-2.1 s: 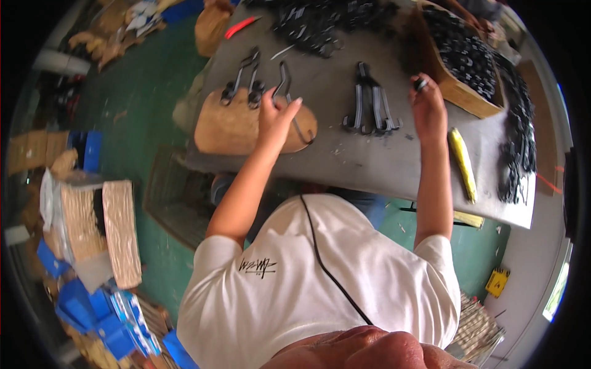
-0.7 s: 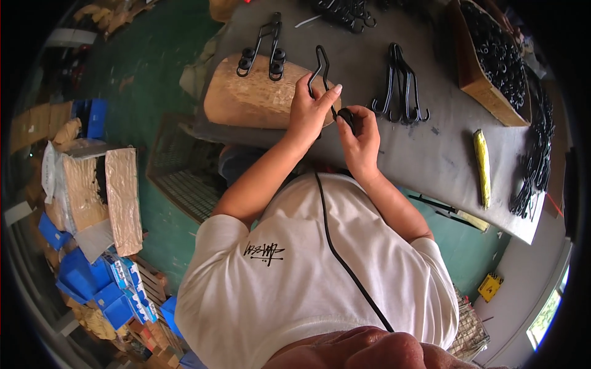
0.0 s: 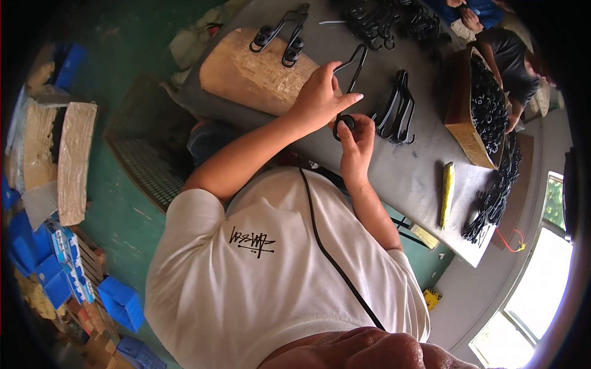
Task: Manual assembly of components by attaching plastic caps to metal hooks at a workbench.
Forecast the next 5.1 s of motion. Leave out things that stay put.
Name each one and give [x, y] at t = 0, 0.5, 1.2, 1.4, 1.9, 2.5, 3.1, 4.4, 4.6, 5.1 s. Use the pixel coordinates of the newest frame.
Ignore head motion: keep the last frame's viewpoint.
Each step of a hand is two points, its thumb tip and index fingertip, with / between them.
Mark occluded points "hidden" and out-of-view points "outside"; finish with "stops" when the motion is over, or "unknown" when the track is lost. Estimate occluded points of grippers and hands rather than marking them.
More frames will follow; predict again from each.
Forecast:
black metal double hook: [347, 85] [324, 84] [310, 34] [330, 46] stops
black metal double hook: hidden hidden hidden hidden [441, 61] [375, 111] [405, 84] [370, 122] [366, 118] [351, 105]
round black plastic cap: [345, 124] [326, 118] [310, 72] [320, 71] [357, 70] stops
left hand: [358, 101]/[335, 67] [338, 94]/[316, 71] [303, 51]/[289, 22] [301, 66]/[296, 39] [287, 95]/[285, 71] [332, 106]/[342, 65] [317, 94]/[311, 56] [330, 113]/[331, 80] [331, 112]/[328, 77] [335, 89]/[350, 67]
right hand: [341, 123]/[350, 118] [318, 125]/[333, 107] [403, 81]/[415, 74] [438, 71]/[451, 74] [437, 66]/[450, 59] [378, 119]/[372, 109] [399, 106]/[417, 88] [373, 134]/[370, 116] [374, 127]/[365, 114] [362, 112]/[348, 103]

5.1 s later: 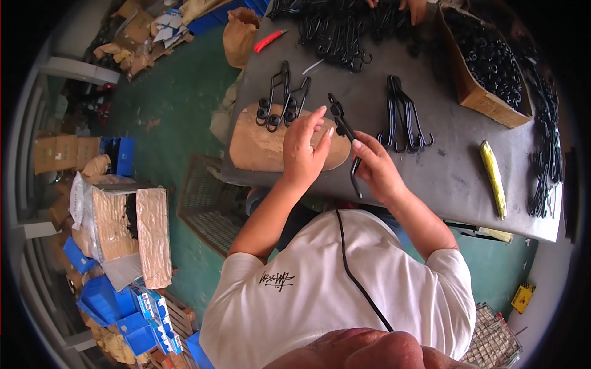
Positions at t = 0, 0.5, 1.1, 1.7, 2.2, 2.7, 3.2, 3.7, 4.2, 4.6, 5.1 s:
black metal double hook: [350, 138] [344, 143] [349, 147] [316, 116] [324, 123] [303, 135] [312, 130] [314, 140] [316, 138] [315, 143] [319, 148]
round black plastic cap: hidden hidden [348, 171] [353, 142] [349, 149] [392, 124] [346, 150] [344, 151] [347, 148] [343, 154] [344, 178]
left hand: [328, 132]/[325, 109] [337, 124]/[332, 106] [321, 115]/[329, 111] [321, 111]/[318, 92] [341, 130]/[332, 104] [306, 121]/[301, 115] [314, 115]/[314, 108] [312, 120]/[314, 115] [311, 112]/[303, 121] [309, 115]/[300, 124] [329, 144]/[319, 129]
right hand: [355, 143]/[351, 135] [352, 141]/[339, 139] [372, 144]/[344, 133] [357, 160]/[367, 126] [344, 156]/[348, 141] [388, 126]/[386, 113] [338, 154]/[346, 140] [336, 156]/[340, 144] [339, 153]/[344, 145] [339, 161]/[341, 140] [337, 178]/[340, 163]

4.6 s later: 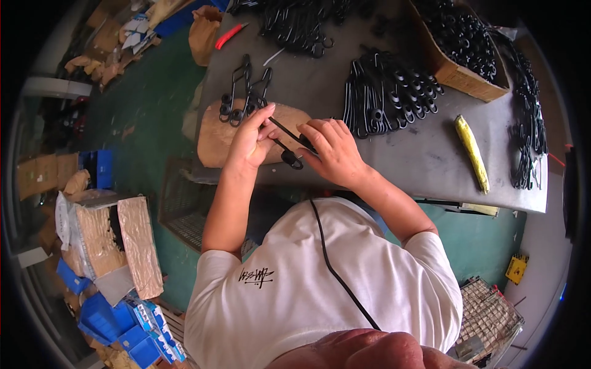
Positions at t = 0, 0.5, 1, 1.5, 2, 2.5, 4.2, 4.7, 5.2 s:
black metal double hook: [280, 134] [283, 137] [256, 95] [246, 95] [234, 81] [237, 89] stops
black metal double hook: hidden hidden hidden hidden hidden hidden [364, 68] [367, 65] [404, 64]
round black plastic cap: [307, 141] [311, 165] hidden hidden hidden hidden hidden hidden hidden
left hand: [270, 106]/[262, 115] [293, 133]/[283, 119] [263, 81]/[244, 70] [265, 93]/[246, 73] [261, 89]/[244, 69] [348, 99]/[337, 83] [340, 99]/[338, 89] [338, 99]/[336, 88] [354, 99]/[348, 96]
right hand: [304, 149]/[302, 127] [304, 166]/[305, 151] [319, 164]/[315, 141] [346, 164]/[341, 149] [388, 120]/[387, 111] [365, 89]/[366, 74] [369, 61]/[364, 55] [369, 56]/[364, 53] [400, 50]/[392, 42]

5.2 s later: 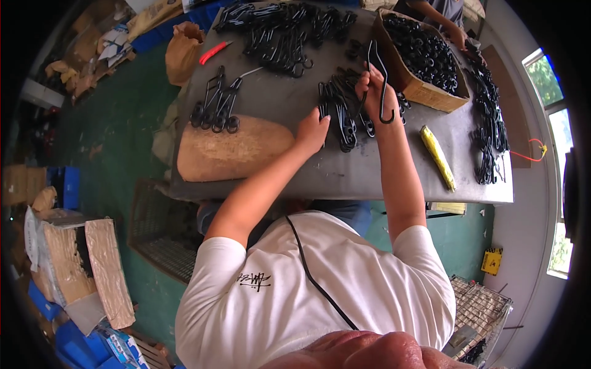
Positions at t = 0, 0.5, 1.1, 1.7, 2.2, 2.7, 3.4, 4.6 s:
black metal double hook: [376, 83] [302, 120] [284, 118] [284, 118] [284, 130] [281, 129] [276, 132] [267, 141]
round black plastic cap: hidden hidden hidden [290, 141] [251, 141] [269, 148] [260, 151] hidden
left hand: [328, 116]/[321, 114] [299, 127]/[301, 117] [280, 126]/[268, 109] [298, 149]/[290, 136] [242, 140]/[251, 137] [260, 145]/[261, 142] [253, 147]/[257, 137] [272, 144]/[253, 123]
right hand: [373, 71]/[366, 64] [308, 113]/[303, 106] [410, 64]/[402, 51] [297, 152]/[291, 123] [298, 135]/[293, 111] [295, 142]/[291, 120] [285, 151]/[286, 127] [407, 56]/[412, 51]

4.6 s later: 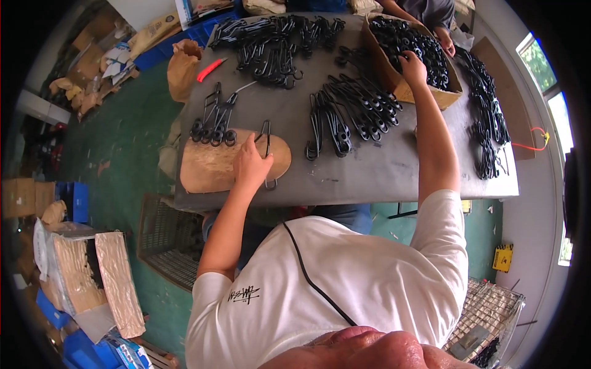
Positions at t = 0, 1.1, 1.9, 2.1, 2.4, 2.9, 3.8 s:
black metal double hook: [264, 152] [247, 149] [247, 152] [254, 154] [255, 156] [217, 128] [214, 128]
round black plastic cap: hidden [278, 172] [277, 171] [276, 177] [275, 184] hidden hidden
left hand: [270, 154]/[251, 136] [265, 152]/[240, 141] [262, 151]/[241, 146] [267, 155]/[246, 147] [267, 157]/[250, 147] [226, 119]/[208, 105] [310, 145]/[308, 136]
right hand: [397, 56]/[402, 52] [273, 177]/[275, 162] [273, 176]/[279, 166] [277, 187]/[275, 167] [272, 188]/[271, 173] [327, 129]/[332, 120] [386, 87]/[386, 84]

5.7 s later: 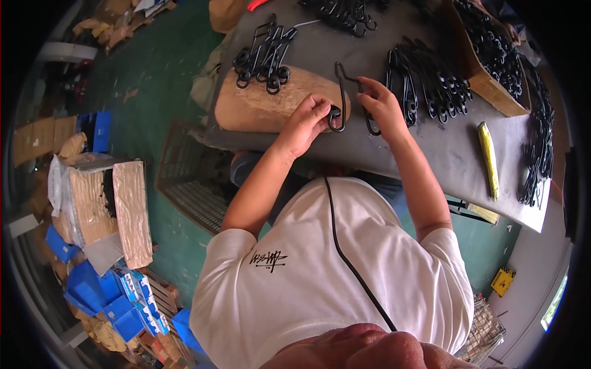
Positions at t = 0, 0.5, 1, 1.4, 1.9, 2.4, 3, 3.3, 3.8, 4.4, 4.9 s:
black metal double hook: [353, 96] [341, 94] [330, 94] [335, 93] [311, 75] [311, 81] [313, 90] [309, 85] [310, 95] [269, 58] [265, 74]
round black plastic cap: [333, 113] [320, 110] hidden hidden hidden hidden hidden hidden hidden hidden hidden
round black plastic cap: hidden hidden hidden hidden [376, 105] [342, 116] [339, 117] [335, 118] [330, 127] hidden hidden
left hand: [325, 104]/[330, 104] [312, 96]/[317, 98] [312, 95]/[305, 102] [342, 100]/[322, 73] [325, 79]/[304, 70] [330, 92]/[311, 79] [327, 91]/[314, 83] [322, 87]/[309, 77] [324, 95]/[301, 86] [286, 52]/[267, 36] [377, 104]/[376, 91]
right hand: [359, 96]/[359, 81] [344, 100]/[350, 81] [477, 47]/[487, 47] [499, 55]/[508, 58] [377, 106]/[375, 93] [335, 122]/[342, 105] [331, 120]/[340, 109] [329, 122]/[336, 112] [323, 127]/[329, 113] [397, 92]/[404, 95] [395, 91]/[400, 100]

